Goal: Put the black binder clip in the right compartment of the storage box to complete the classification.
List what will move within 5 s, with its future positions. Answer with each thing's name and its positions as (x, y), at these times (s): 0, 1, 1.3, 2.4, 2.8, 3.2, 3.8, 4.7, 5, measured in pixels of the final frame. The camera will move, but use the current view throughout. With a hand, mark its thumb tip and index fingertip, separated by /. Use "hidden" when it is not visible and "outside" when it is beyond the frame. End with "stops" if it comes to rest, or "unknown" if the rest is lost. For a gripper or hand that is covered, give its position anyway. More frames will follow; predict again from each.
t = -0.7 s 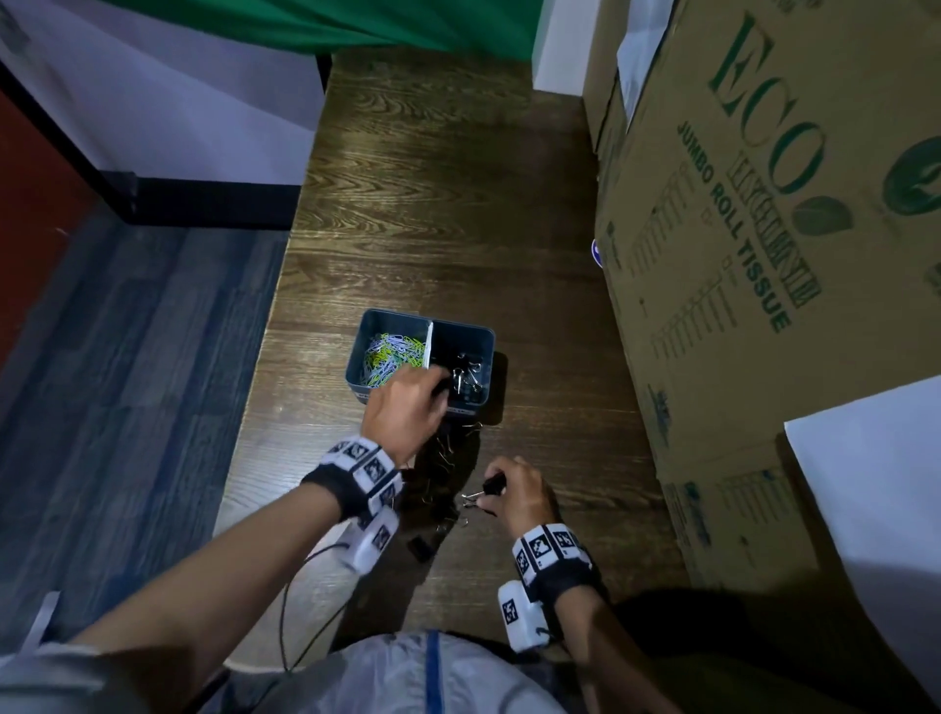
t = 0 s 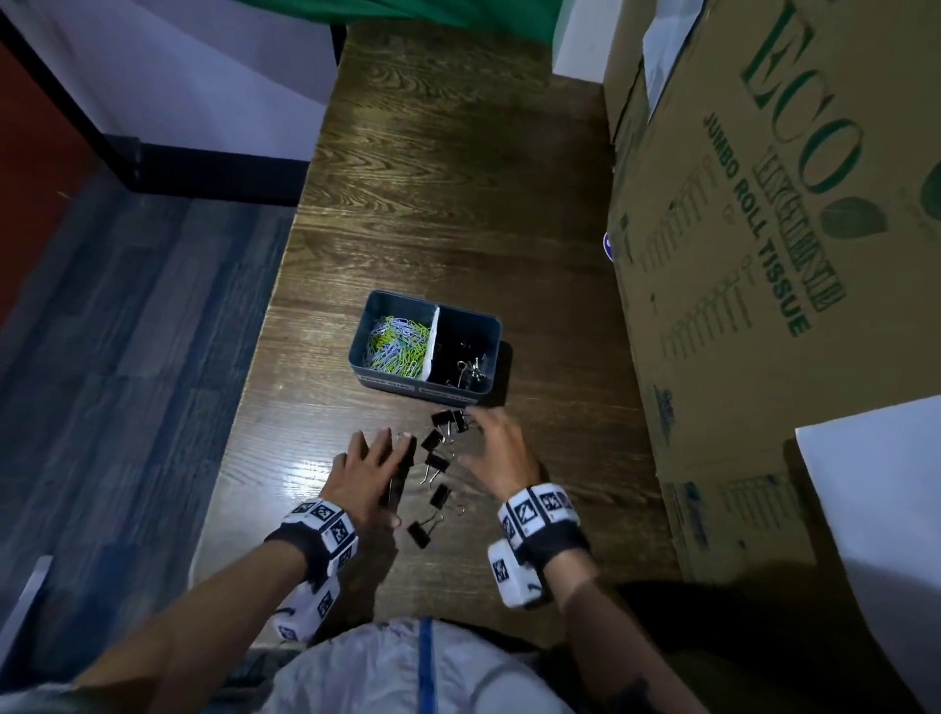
black binder clip: hidden (423, 459) (461, 366) hidden hidden hidden hidden hidden hidden
black binder clip: hidden hidden hidden hidden hidden (481, 476) (490, 355) hidden hidden
black binder clip: hidden hidden hidden hidden (428, 467) (426, 464) (449, 418) hidden hidden
left hand: (400, 524)/(405, 431) (417, 477)/(424, 449) (471, 380)/(469, 349) (403, 511)/(434, 450) (411, 500)/(419, 461) (423, 482)/(414, 461) (439, 430)/(442, 422) (396, 517)/(420, 467) (408, 495)/(408, 476)
right hand: (461, 458)/(468, 403) (461, 484)/(465, 455) (468, 489)/(474, 462) (465, 497)/(432, 443) (473, 481)/(458, 455) (469, 486)/(478, 473) (488, 364)/(495, 355) (452, 516)/(439, 468) (459, 505)/(456, 472)

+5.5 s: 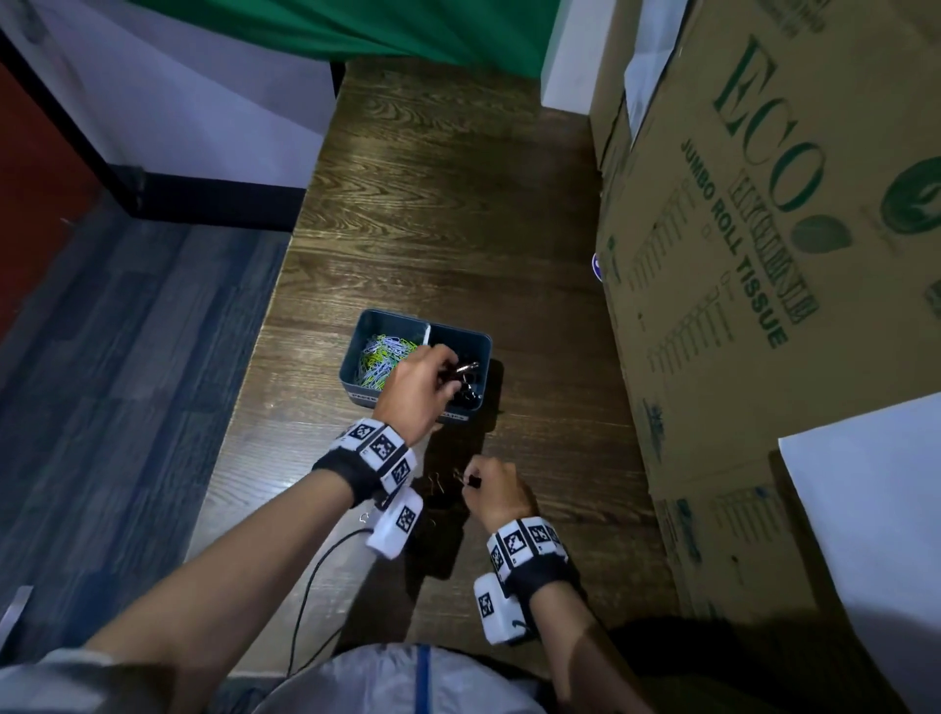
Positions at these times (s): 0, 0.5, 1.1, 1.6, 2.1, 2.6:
black binder clip: (440, 520) (440, 520) (443, 497) (463, 526) (486, 459) hidden
left hand: (454, 388)/(454, 369) (408, 537)/(397, 473) (363, 574)/(383, 554) (415, 450)/(432, 441) (448, 492)/(448, 482) (424, 553)/(430, 536)
right hand: (471, 486)/(465, 482) (463, 378)/(476, 347) (455, 533)/(430, 504) (456, 530)/(454, 504) (474, 470)/(481, 456) (473, 444)/(473, 432)

